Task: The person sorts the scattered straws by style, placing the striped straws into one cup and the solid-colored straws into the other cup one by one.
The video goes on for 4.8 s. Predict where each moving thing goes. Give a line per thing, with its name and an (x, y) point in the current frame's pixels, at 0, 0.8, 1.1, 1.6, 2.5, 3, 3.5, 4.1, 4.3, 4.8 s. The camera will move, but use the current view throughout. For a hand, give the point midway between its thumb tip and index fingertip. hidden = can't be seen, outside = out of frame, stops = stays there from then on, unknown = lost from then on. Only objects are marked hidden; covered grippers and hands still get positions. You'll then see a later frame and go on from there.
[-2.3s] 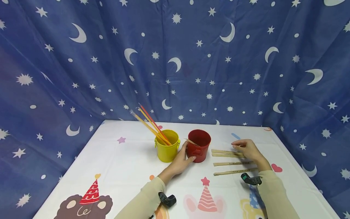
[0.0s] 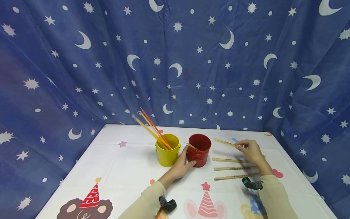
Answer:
brown paper-wrapped straw: (235, 146) (232, 139) (226, 133) (219, 125) (202, 128) (196, 136) (192, 139) (189, 140) stops
right hand: (235, 145) (231, 139) (228, 135) (218, 126) (202, 129) (197, 135) (193, 140) (198, 137) (203, 136) (221, 135)

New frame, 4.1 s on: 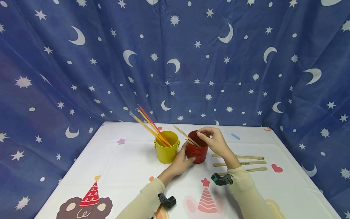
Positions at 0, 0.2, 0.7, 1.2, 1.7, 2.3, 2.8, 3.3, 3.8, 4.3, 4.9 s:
brown paper-wrapped straw: (238, 157) (238, 157) (238, 157) (238, 157) (236, 157) (234, 156) (231, 140) (225, 131) (219, 124) (216, 122) (199, 129)
right hand: (197, 134) (201, 133) (221, 132) (228, 145) (229, 156) (230, 155) (229, 141) (223, 131) (216, 124) (215, 122) (199, 129)

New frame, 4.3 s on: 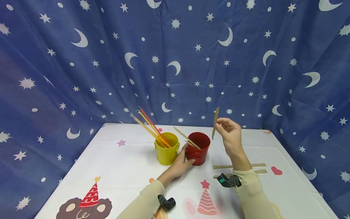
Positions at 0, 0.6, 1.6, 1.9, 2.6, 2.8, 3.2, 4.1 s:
brown paper-wrapped straw: (215, 123) (199, 131) (189, 141) stops
brown paper-wrapped straw: (232, 166) (232, 166) (232, 166) (232, 166) (232, 166) (232, 166) (232, 166) (240, 168)
right hand: (215, 123) (199, 131) (191, 139) (197, 135) (223, 147) (228, 153) (233, 162) (235, 167)

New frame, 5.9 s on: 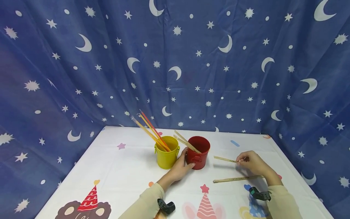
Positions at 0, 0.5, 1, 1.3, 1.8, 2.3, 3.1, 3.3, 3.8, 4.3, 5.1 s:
brown paper-wrapped straw: (238, 162) (237, 152) (234, 137) (230, 125) (209, 122) (196, 130) (187, 138) (187, 138) (189, 141) stops
right hand: (236, 163) (235, 152) (233, 138) (229, 127) (210, 123) (195, 131) (188, 139) (188, 138) (189, 138) (199, 137) (222, 163)

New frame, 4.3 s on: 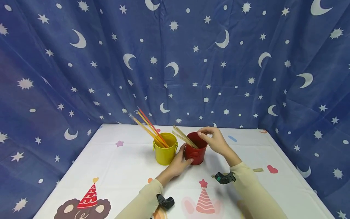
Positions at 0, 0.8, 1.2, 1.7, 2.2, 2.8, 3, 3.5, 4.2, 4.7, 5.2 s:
brown paper-wrapped straw: (255, 170) (255, 170) (236, 173) (236, 174) (236, 170) (235, 162) (234, 158) (238, 147) (231, 137) (219, 129) (206, 120)
right hand: (197, 134) (219, 159) (224, 172) (231, 175) (230, 169) (230, 162) (229, 158) (233, 146) (227, 135) (215, 127) (204, 118)

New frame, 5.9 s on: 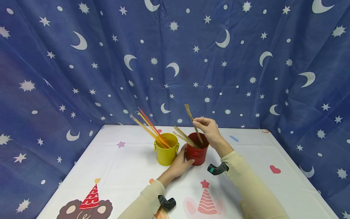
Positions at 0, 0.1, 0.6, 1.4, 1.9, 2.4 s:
brown paper-wrapped straw: (194, 124) (194, 126) (191, 130) (189, 136) stops
right hand: (192, 122) (191, 124) (189, 130) (187, 135) (193, 132) unknown

